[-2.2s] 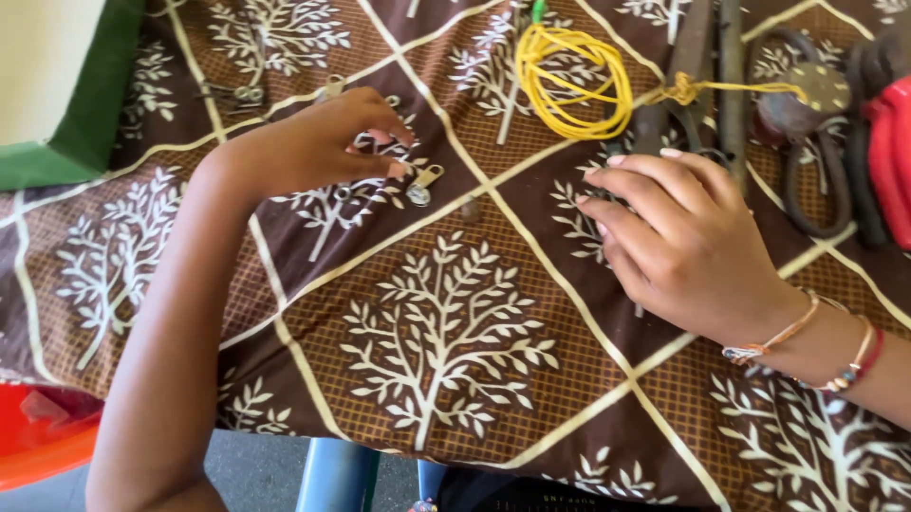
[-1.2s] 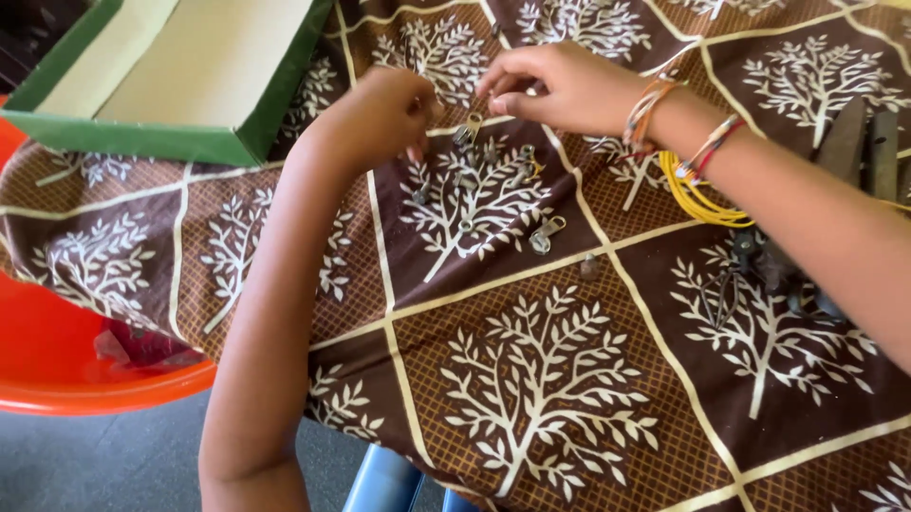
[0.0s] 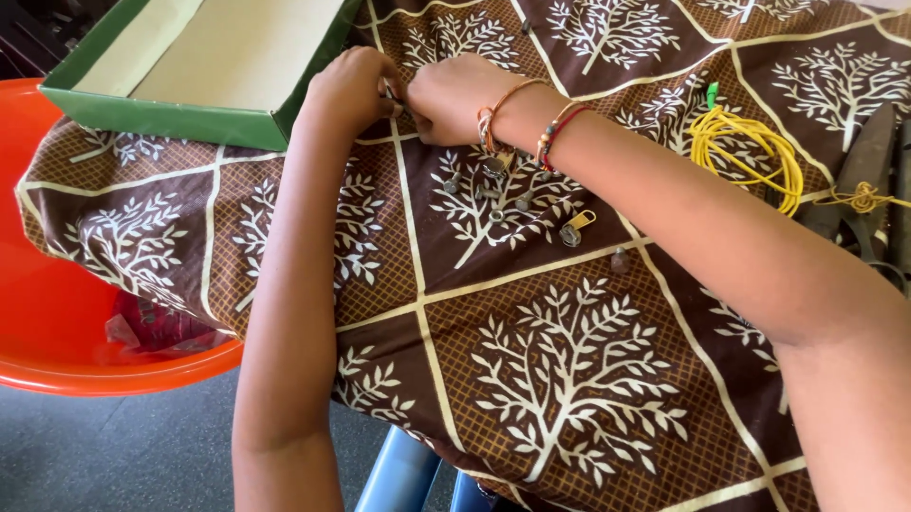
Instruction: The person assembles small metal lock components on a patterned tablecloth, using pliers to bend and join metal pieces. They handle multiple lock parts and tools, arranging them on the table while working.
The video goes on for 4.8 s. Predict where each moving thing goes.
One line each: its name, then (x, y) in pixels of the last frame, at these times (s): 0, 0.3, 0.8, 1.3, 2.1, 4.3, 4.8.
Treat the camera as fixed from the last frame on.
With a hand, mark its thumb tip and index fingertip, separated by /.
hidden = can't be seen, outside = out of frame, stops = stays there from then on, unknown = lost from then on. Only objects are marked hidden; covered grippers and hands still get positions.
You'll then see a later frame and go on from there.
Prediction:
left hand: (393, 112)/(393, 91) (396, 89)/(398, 72) (397, 90)/(390, 77) (395, 83)/(400, 79) (408, 94)/(403, 90) (519, 84)/(505, 88) (697, 321)/(650, 318)
right hand: (427, 122)/(442, 119) (420, 126)/(424, 101) (435, 113)/(438, 82) (441, 101)/(441, 88) (442, 102)/(426, 81) (641, 275)/(627, 259) (708, 353)/(716, 339)

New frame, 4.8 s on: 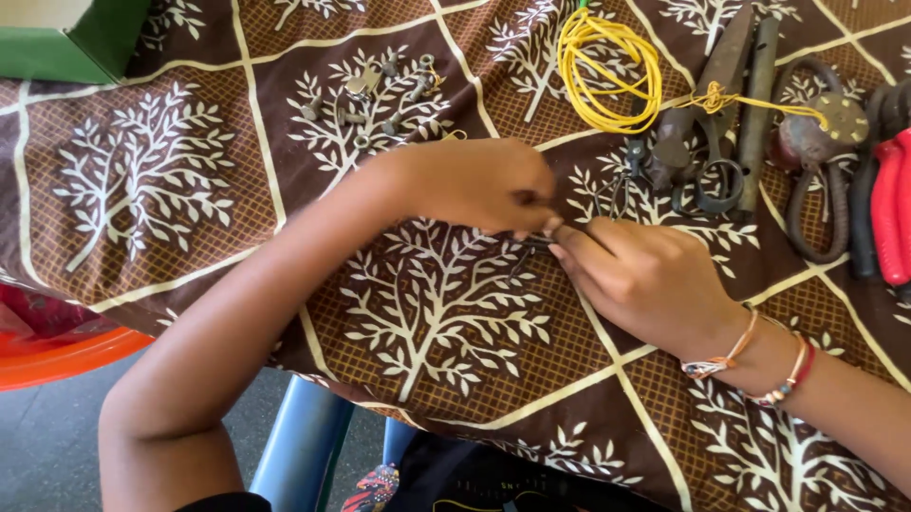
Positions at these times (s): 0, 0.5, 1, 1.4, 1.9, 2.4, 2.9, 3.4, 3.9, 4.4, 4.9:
bent dark wire piece: (530, 240) (597, 238) stops
short thin metal pin: hidden hidden hidden hidden hidden hidden (591, 239) (591, 239) (595, 231) (637, 214) (677, 198)
left hand: (552, 226)/(515, 229) (546, 231)/(513, 220) (557, 204)/(533, 201) (553, 221)/(543, 204) (545, 215)/(547, 209) (551, 219)/(543, 211) (547, 217)/(544, 212) (547, 216)/(542, 210) (546, 216)/(547, 209) (549, 214)/(550, 207) (553, 211)/(547, 206)
right hand: (565, 257)/(572, 242) (610, 212)/(599, 186) (607, 208)/(618, 180) (596, 227)/(614, 191) (595, 236)/(610, 198) (600, 233)/(604, 202) (597, 232)/(628, 185) (587, 228)/(619, 183) (599, 219)/(601, 168) (689, 163)/(714, 123) (695, 220)/(721, 191)

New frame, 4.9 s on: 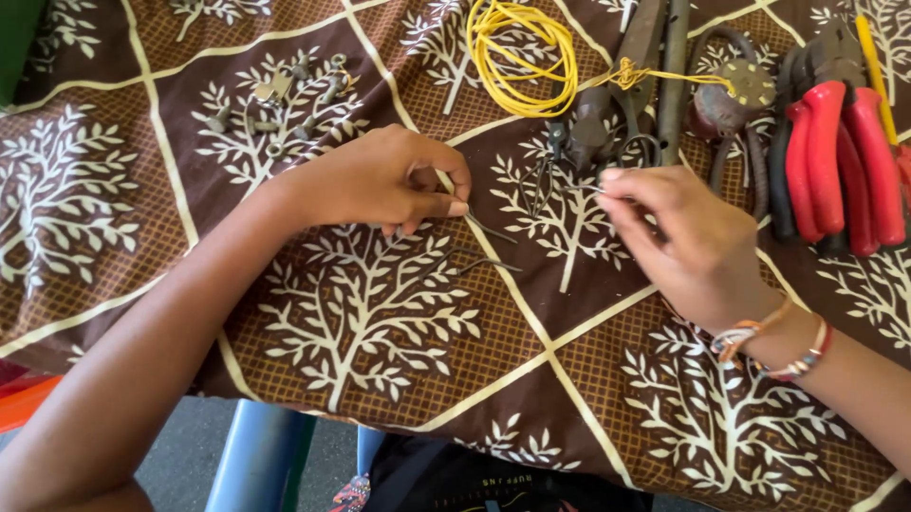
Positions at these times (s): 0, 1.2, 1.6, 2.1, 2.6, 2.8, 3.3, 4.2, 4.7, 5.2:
curved dark wire piece: (490, 229) (490, 229) (490, 229) (490, 229) (490, 229) (490, 229) (490, 229) (490, 229) (490, 229) (509, 241)
short thin metal pin: (581, 186) (552, 215) hidden hidden hidden hidden hidden hidden hidden hidden
left hand: (465, 211)/(462, 206) (469, 207)/(460, 198) (470, 204)/(461, 195) (471, 204)/(463, 196) (473, 204)/(463, 195) (473, 203)/(463, 196) (472, 204)/(462, 197) (473, 205)/(463, 197) (472, 208)/(464, 199) (490, 219)/(491, 213)
right hand: (602, 206)/(617, 175) (561, 234)/(584, 156) (564, 229)/(578, 138) (592, 215)/(568, 204) (587, 218)/(568, 205) (587, 217)/(567, 203) (590, 211)/(576, 208) (595, 211)/(571, 210) (560, 244)/(540, 230) (552, 287)/(515, 262)

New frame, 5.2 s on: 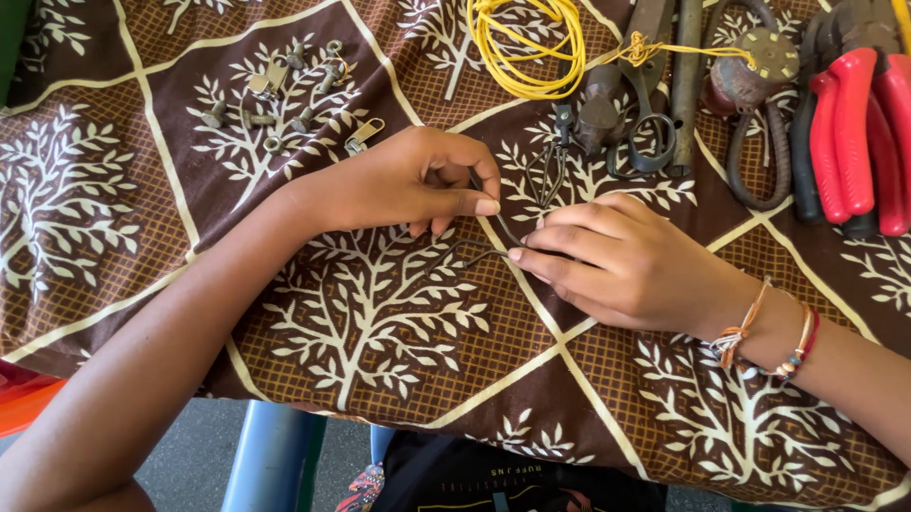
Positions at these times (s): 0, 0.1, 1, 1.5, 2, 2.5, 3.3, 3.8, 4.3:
curved dark wire piece: (512, 235) (513, 236) (548, 182) (547, 179) hidden hidden hidden hidden hidden
thin straight dark metal pin: (478, 186) (479, 186) (466, 172) (470, 175) (470, 191) (469, 195) (471, 188) stops
left hand: (494, 211)/(494, 204) (493, 212)/(494, 207) (468, 112)/(462, 102) (468, 164)/(475, 146) (464, 191)/(472, 166) (463, 186)/(466, 165) stops
right hand: (558, 281)/(520, 255) (560, 277)/(519, 254) (564, 207)/(558, 178) (567, 210)/(554, 187) (562, 215)/(541, 199) (551, 224)/(525, 211) (530, 213)/(521, 168) (532, 208)/(536, 152) (545, 209)/(527, 185)

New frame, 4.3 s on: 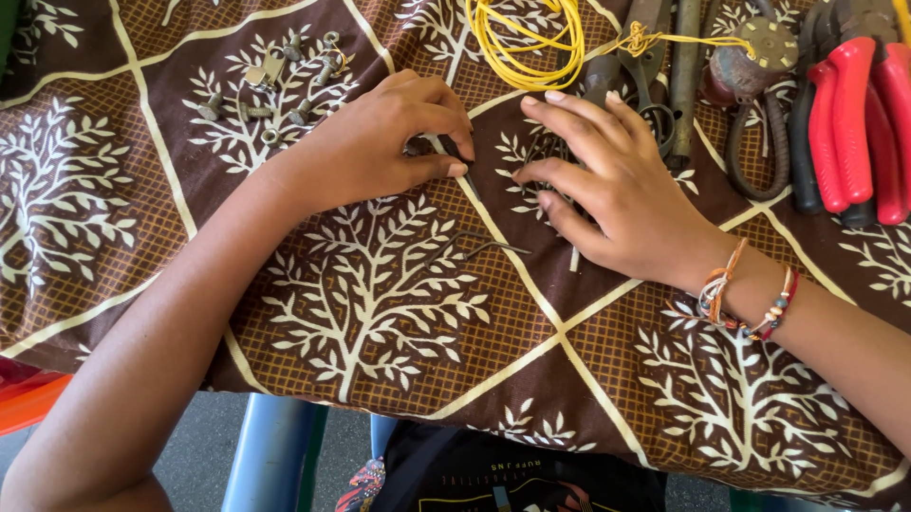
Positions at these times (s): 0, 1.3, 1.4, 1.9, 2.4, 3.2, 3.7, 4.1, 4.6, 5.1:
thin straight dark metal pin: (470, 181) (472, 176) (477, 173) (485, 155) (513, 168) hidden hidden hidden hidden hidden
left hand: (459, 175)/(465, 154) (461, 173)/(464, 156) (462, 170)/(466, 153) (464, 152)/(461, 144) (483, 171)/(488, 163) (494, 145)/(498, 154) (499, 173)/(491, 170) stops
right hand: (544, 204)/(525, 179) (615, 144)/(580, 104) (616, 147)/(579, 103) (600, 148)/(581, 108) (535, 200)/(529, 156) (581, 165)/(576, 155) (612, 193)/(617, 179) (611, 217)/(590, 199) (603, 223)/(586, 202) (593, 216)/(570, 199)

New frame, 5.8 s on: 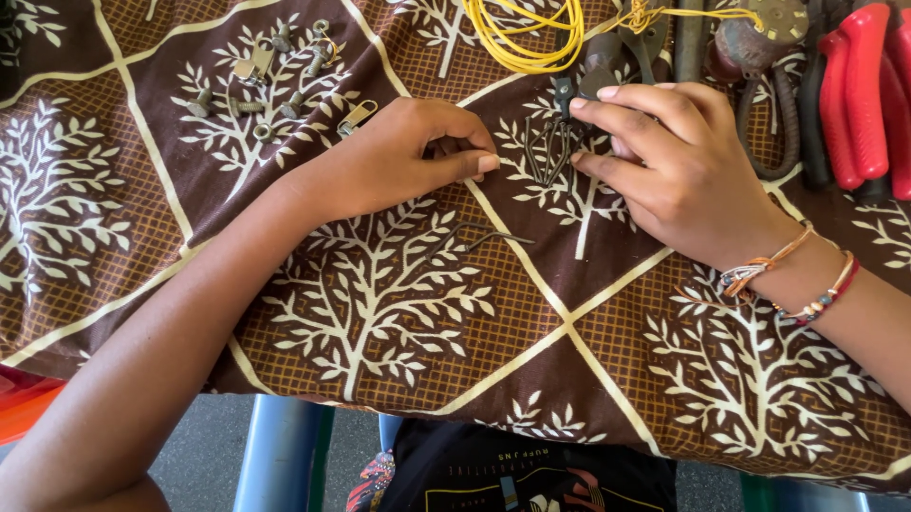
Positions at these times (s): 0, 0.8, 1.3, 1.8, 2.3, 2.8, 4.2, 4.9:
bent dark wire piece: (498, 235) (498, 235) (498, 235) (498, 235) (492, 232) (540, 177) hidden hidden
right hand: (618, 159)/(585, 157) (605, 172)/(574, 174) (606, 173)/(580, 166) (616, 181)/(579, 170) (544, 274)/(511, 255) (586, 177)/(561, 160) (529, 155)/(506, 116) (547, 186)/(532, 175)

